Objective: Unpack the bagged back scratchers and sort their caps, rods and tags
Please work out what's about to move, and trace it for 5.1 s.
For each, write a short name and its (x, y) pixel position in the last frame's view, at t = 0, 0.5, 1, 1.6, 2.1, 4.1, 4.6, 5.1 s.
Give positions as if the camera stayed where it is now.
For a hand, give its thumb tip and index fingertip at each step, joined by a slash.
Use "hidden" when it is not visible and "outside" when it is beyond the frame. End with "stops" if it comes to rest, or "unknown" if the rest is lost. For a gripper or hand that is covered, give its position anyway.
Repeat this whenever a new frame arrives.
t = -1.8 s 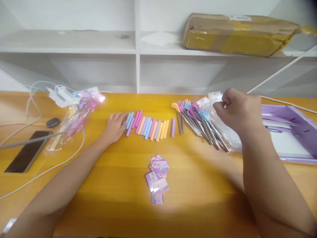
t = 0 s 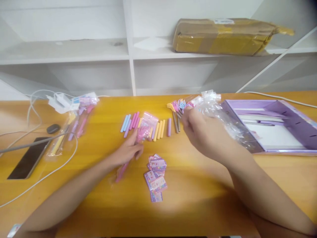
pink hand-shaped back scratcher rod: (133, 148) (134, 149) (131, 152) (132, 154) (132, 152) (151, 142) stops
pink handle cap: (121, 172) (118, 171) (112, 170) (113, 171) (113, 170) (138, 158) stops
clear plastic sleeve: (130, 155) (129, 155) (127, 155) (128, 156) (128, 155) hidden (219, 120) (216, 120)
pink and purple paper tag: (149, 121) (154, 127) (153, 138) (155, 139) (167, 125) (161, 162) stops
left hand: (145, 146)/(148, 131) (139, 136)/(150, 133) (142, 145)/(150, 135) (144, 150)/(150, 136) (143, 147)/(150, 146) (143, 144)/(146, 161) stops
right hand: (187, 123)/(184, 126) (158, 138)/(148, 131) (165, 140)/(152, 133) (160, 135)/(166, 139) (171, 123)/(176, 129) unknown

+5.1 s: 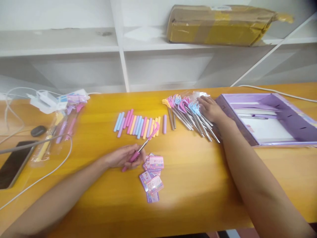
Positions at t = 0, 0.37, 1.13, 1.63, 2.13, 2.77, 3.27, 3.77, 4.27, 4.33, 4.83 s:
pink hand-shaped back scratcher rod: (146, 142) (146, 142) (150, 142) (158, 146) (161, 144) (185, 153) (198, 122) (205, 105) (201, 118) stops
pink handle cap: (132, 159) (132, 160) (136, 158) hidden hidden (132, 168) (99, 111) (114, 141) stops
clear plastic sleeve: (212, 115) (212, 116) (219, 119) (219, 119) (219, 119) (219, 119) (219, 119) hidden hidden hidden hidden
left hand: (138, 144)/(142, 161) (138, 144)/(143, 161) (141, 153)/(148, 156) (145, 159)/(145, 161) (146, 157)/(139, 166) (137, 166)/(127, 174) (103, 108)/(107, 107) (118, 122)/(116, 108) (122, 125)/(120, 113) (120, 124)/(118, 113) (116, 137)/(110, 125)
right hand: (200, 104)/(196, 99) (197, 104)/(193, 100) (194, 98)/(192, 99) (137, 156)/(141, 166) (142, 156)/(157, 160) (162, 165)/(190, 158) unknown

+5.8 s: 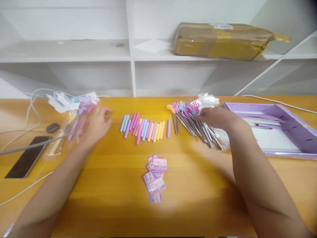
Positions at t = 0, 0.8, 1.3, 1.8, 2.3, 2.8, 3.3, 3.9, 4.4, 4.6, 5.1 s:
pink hand-shaped back scratcher rod: (87, 114) (89, 113) (135, 141) (140, 147) (138, 154) (136, 155) (135, 155) (134, 155) (148, 164) (149, 161) (150, 146)
pink handle cap: (81, 128) hidden hidden (116, 169) (118, 176) (112, 174) (114, 174) (116, 175) (136, 179) (139, 172) (140, 155)
clear plastic sleeve: (84, 120) (90, 113) (134, 142) (134, 153) (132, 161) (130, 160) (130, 160) (130, 160) (178, 127) (207, 114) (244, 84)
pink and purple paper tag: hidden (96, 103) (154, 119) (157, 133) (157, 131) (157, 133) (168, 122) (157, 165) stops
left hand: (110, 117)/(112, 113) (97, 119)/(91, 118) (128, 149)/(127, 149) (140, 158)/(141, 147) (151, 158)/(154, 141) (148, 157)/(153, 136) unknown
right hand: (194, 116)/(201, 119) (191, 115)/(199, 119) (170, 138)/(161, 118) (157, 146)/(152, 134) (155, 137)/(156, 122) (170, 124)/(164, 123) (169, 119)/(170, 124) (152, 152)/(154, 150) (181, 119)/(179, 134) (211, 102)/(197, 114) (231, 86)/(232, 83)

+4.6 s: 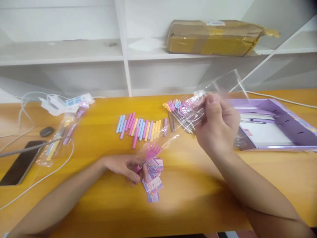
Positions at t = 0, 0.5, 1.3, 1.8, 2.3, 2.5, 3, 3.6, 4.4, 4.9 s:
pink hand-shaped back scratcher rod: (145, 161) (146, 146) (145, 142) (152, 156) (152, 161) (154, 163) (157, 164) (154, 168) (160, 174) hidden
pink handle cap: (135, 173) (136, 156) (137, 160) (138, 162) (141, 162) (142, 163) (141, 161) (139, 160) (120, 141) (110, 130)
clear plastic sleeve: (196, 112) (232, 82) (217, 120) stops
left hand: (142, 182)/(147, 183) (144, 158)/(145, 161) (143, 148)/(146, 152) (142, 165)/(137, 166) (143, 162)/(138, 168) (142, 162)/(138, 168) (145, 160)/(139, 165) (142, 152)/(140, 157) (142, 153)/(139, 160) (113, 128)/(111, 132)
right hand: (201, 100)/(189, 112) (222, 84)/(223, 80) (190, 113)/(193, 111) (140, 162)/(155, 159) (143, 163)/(156, 166) (144, 164)/(156, 167) (147, 163)/(157, 167) (139, 161)/(146, 166) (145, 166)/(155, 180) unknown

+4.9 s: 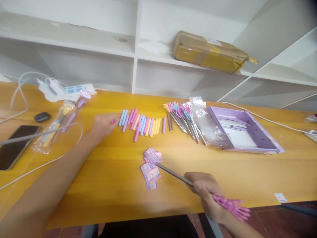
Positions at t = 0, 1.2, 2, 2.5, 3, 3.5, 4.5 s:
pink handle cap: (113, 122) (121, 114) stops
purple hand-shaped back scratcher rod: (77, 108) (74, 113) (90, 120) (131, 148) (130, 153) stops
purple handle cap: (68, 123) (66, 125) (79, 139) (120, 173) (118, 172) stops
clear plastic sleeve: (74, 114) (71, 117) (86, 128) (128, 159) stops
pink and purple paper tag: (85, 95) hidden (101, 104) (146, 128) (149, 134) stops
left hand: (117, 120)/(115, 124) (92, 107)/(91, 103) (100, 111)/(97, 107) (145, 139)/(145, 128) (147, 144)/(146, 133) stops

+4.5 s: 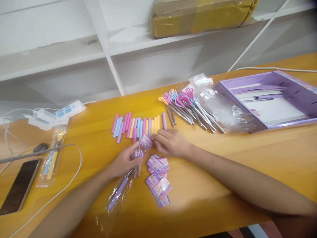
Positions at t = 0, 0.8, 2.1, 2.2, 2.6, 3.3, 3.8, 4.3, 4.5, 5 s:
purple hand-shaped back scratcher rod: (131, 169) (130, 160) (142, 151) (141, 150) (143, 148) (146, 147) (154, 158) (156, 162) (156, 163) (158, 164)
purple handle cap: (117, 196) (120, 190) (128, 170) (128, 170) (129, 167) (133, 163) (138, 165) (143, 167) stops
clear plastic sleeve: (125, 182) (125, 173) (163, 115) (165, 106) (239, 44) (222, 104) stops
pink and purple paper tag: (146, 143) (151, 175) stops
left hand: (146, 157)/(144, 140) (138, 149)/(142, 141) (139, 160)/(146, 165) (139, 160)/(147, 163) (138, 158)/(145, 163) (141, 154)/(142, 159) (146, 168)/(145, 169) (146, 170)/(141, 178) (145, 170)/(140, 179) (144, 170)/(138, 185)
right hand: (156, 141)/(152, 139) (156, 151)/(163, 152) (156, 134)/(153, 133) (155, 130)/(153, 134) (230, 73)/(221, 74) (179, 113)/(174, 110) (140, 166)/(154, 167) (144, 172)/(161, 174) (145, 173)/(164, 172) (146, 173)/(165, 174)

